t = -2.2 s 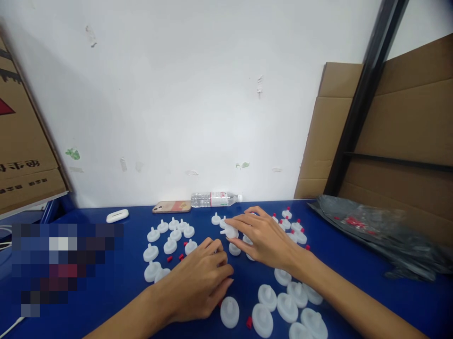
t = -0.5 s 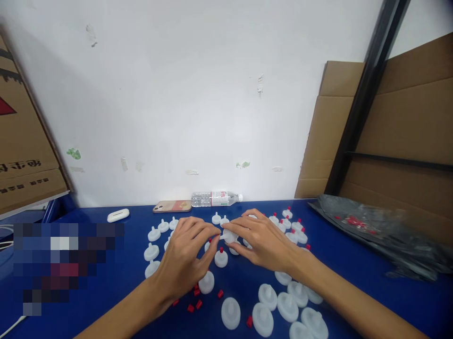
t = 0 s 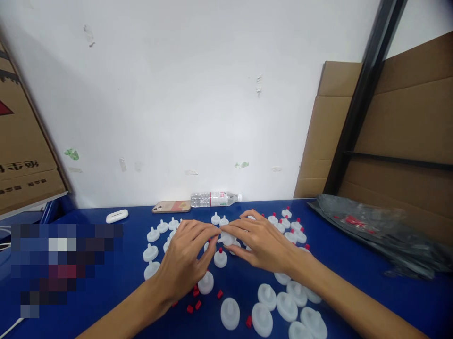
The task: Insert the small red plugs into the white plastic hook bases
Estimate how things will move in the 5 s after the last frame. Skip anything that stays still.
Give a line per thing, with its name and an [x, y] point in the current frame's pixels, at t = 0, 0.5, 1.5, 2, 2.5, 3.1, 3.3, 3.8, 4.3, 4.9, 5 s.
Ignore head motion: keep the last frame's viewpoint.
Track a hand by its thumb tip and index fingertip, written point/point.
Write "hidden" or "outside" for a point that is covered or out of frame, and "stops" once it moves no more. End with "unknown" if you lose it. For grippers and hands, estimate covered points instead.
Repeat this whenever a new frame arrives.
white plastic hook base: [228, 238] [229, 236] [229, 236] [229, 235] [229, 235] [230, 235] [230, 232] [226, 241] [225, 249] [238, 216] [247, 215]
small red plug: [217, 236] hidden hidden [218, 235] hidden hidden hidden hidden [224, 254] hidden hidden
left hand: [215, 238]/[222, 235] [218, 241]/[225, 240] [218, 240]/[223, 240] [217, 240]/[223, 230] [216, 239]/[224, 232] [218, 237]/[227, 234] [222, 233]/[228, 233] [227, 246]/[229, 219] [231, 260]/[234, 235] [220, 242]/[230, 224] [220, 249]/[236, 245]
right hand: [228, 246]/[220, 231] [228, 243]/[222, 228] [229, 243]/[221, 229] [229, 243]/[223, 228] [229, 244]/[222, 229] [229, 243]/[223, 229] [231, 240]/[223, 227] [230, 246]/[222, 233] [227, 256]/[221, 242] [238, 225]/[232, 213] [243, 217]/[241, 210]

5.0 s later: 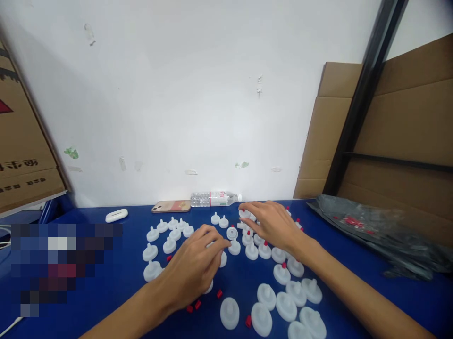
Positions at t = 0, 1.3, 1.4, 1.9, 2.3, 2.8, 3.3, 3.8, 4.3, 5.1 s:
white plastic hook base: [246, 215] [266, 214] hidden hidden hidden hidden hidden hidden hidden hidden
white plastic hook base: [229, 314] [229, 314] [230, 313] [235, 287] [236, 286] [236, 286] [237, 287] [236, 286] [224, 243] [231, 239]
small red plug: [219, 294] [219, 294] hidden hidden hidden hidden hidden hidden hidden [217, 236]
left hand: [220, 249]/[236, 245] [232, 301]/[224, 299] [233, 307]/[225, 304] [230, 285]/[230, 288] [230, 295]/[224, 287] [228, 297]/[221, 289] [235, 276]/[241, 277] [235, 276]/[240, 283] [215, 246]/[226, 244] [217, 241]/[221, 235]
right hand: [242, 217]/[240, 210] [265, 216]/[269, 213] [264, 216]/[268, 212] [264, 216]/[262, 208] [273, 207]/[259, 202] [267, 205]/[255, 204] [265, 204]/[254, 206] [261, 205]/[253, 208] [224, 275]/[217, 233] [226, 249]/[226, 232]

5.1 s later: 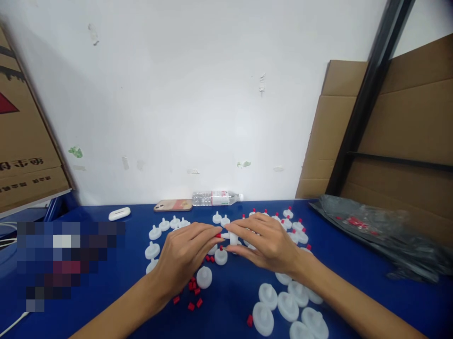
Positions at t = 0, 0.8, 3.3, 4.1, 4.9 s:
white plastic hook base: [233, 238] [233, 244] [332, 269] stops
white plastic hook base: [302, 332] [302, 332] [291, 276] [236, 245] [318, 239]
small red plug: [219, 235] [223, 248] [338, 261] stops
small red plug: hidden hidden [235, 255] [223, 244] [309, 239]
left hand: [219, 240]/[223, 234] [222, 250]/[225, 256] [235, 256]/[242, 258] [229, 242]/[232, 249] [234, 271]/[237, 279]
right hand: [228, 248]/[228, 231] [233, 252]/[228, 240] [282, 279]/[281, 253] [238, 254]/[228, 235] [314, 244]/[312, 234]

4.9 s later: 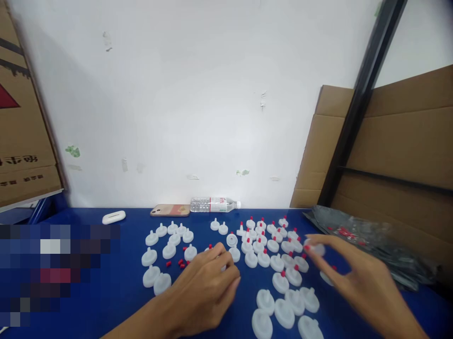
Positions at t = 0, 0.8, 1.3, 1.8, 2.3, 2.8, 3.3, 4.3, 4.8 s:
white plastic hook base: [315, 248] [328, 261] stops
white plastic hook base: [310, 329] [310, 329] [299, 307] [285, 276] [246, 264] [248, 261] [242, 265] [326, 295] [323, 293]
small red plug: [306, 248] [332, 254] stops
small red plug: hidden hidden hidden [230, 246] [233, 257] [232, 257] [230, 258] [331, 286] [329, 285]
left hand: [236, 278]/[238, 287] [208, 261]/[210, 271] [208, 258]/[208, 265] [228, 243]/[231, 249] [236, 254]/[237, 258] [236, 258]/[237, 260] [230, 257]/[223, 281] [212, 266]/[214, 272] [215, 255]/[219, 260]
right hand: [311, 253]/[309, 243] [347, 313]/[337, 293] unknown

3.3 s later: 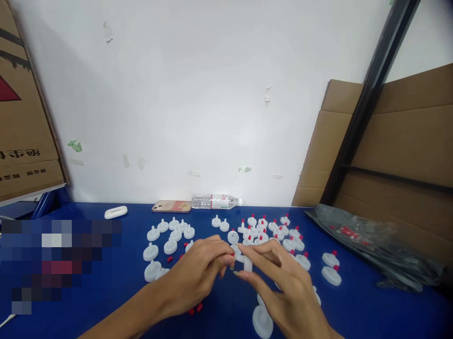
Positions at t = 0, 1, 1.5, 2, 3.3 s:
white plastic hook base: [246, 263] [329, 294] stops
white plastic hook base: [316, 297] [316, 297] hidden hidden [252, 275]
small red plug: [233, 255] [335, 284] stops
small red plug: hidden hidden [217, 248] hidden [241, 266]
left hand: [232, 254]/[224, 278] [213, 262]/[215, 268] [217, 252]/[220, 256] [238, 257]/[246, 261] [241, 263]/[245, 275]
right hand: [245, 271]/[237, 245] [330, 287]/[335, 283] unknown

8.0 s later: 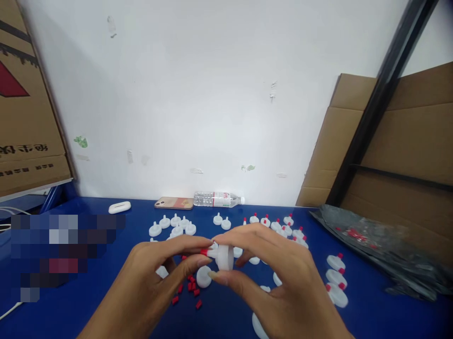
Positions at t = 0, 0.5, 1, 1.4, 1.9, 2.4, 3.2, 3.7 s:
white plastic hook base: [224, 256] [229, 279] [309, 291] [306, 295] [297, 297] [295, 295] hidden hidden
white plastic hook base: [283, 316] [283, 316] [283, 316] [283, 316] [283, 316] [282, 317] [280, 314] [269, 285]
small red plug: [204, 251] [256, 266] [301, 278] [300, 279] hidden hidden hidden hidden
small red plug: hidden hidden hidden hidden hidden hidden [209, 310] [223, 296]
right hand: [219, 272]/[215, 245] [220, 297]/[211, 266] [297, 282]/[300, 280] [303, 291]/[302, 293] [303, 292]/[294, 282] [296, 318]/[281, 304] [296, 313]/[283, 310] [274, 285]/[272, 287]

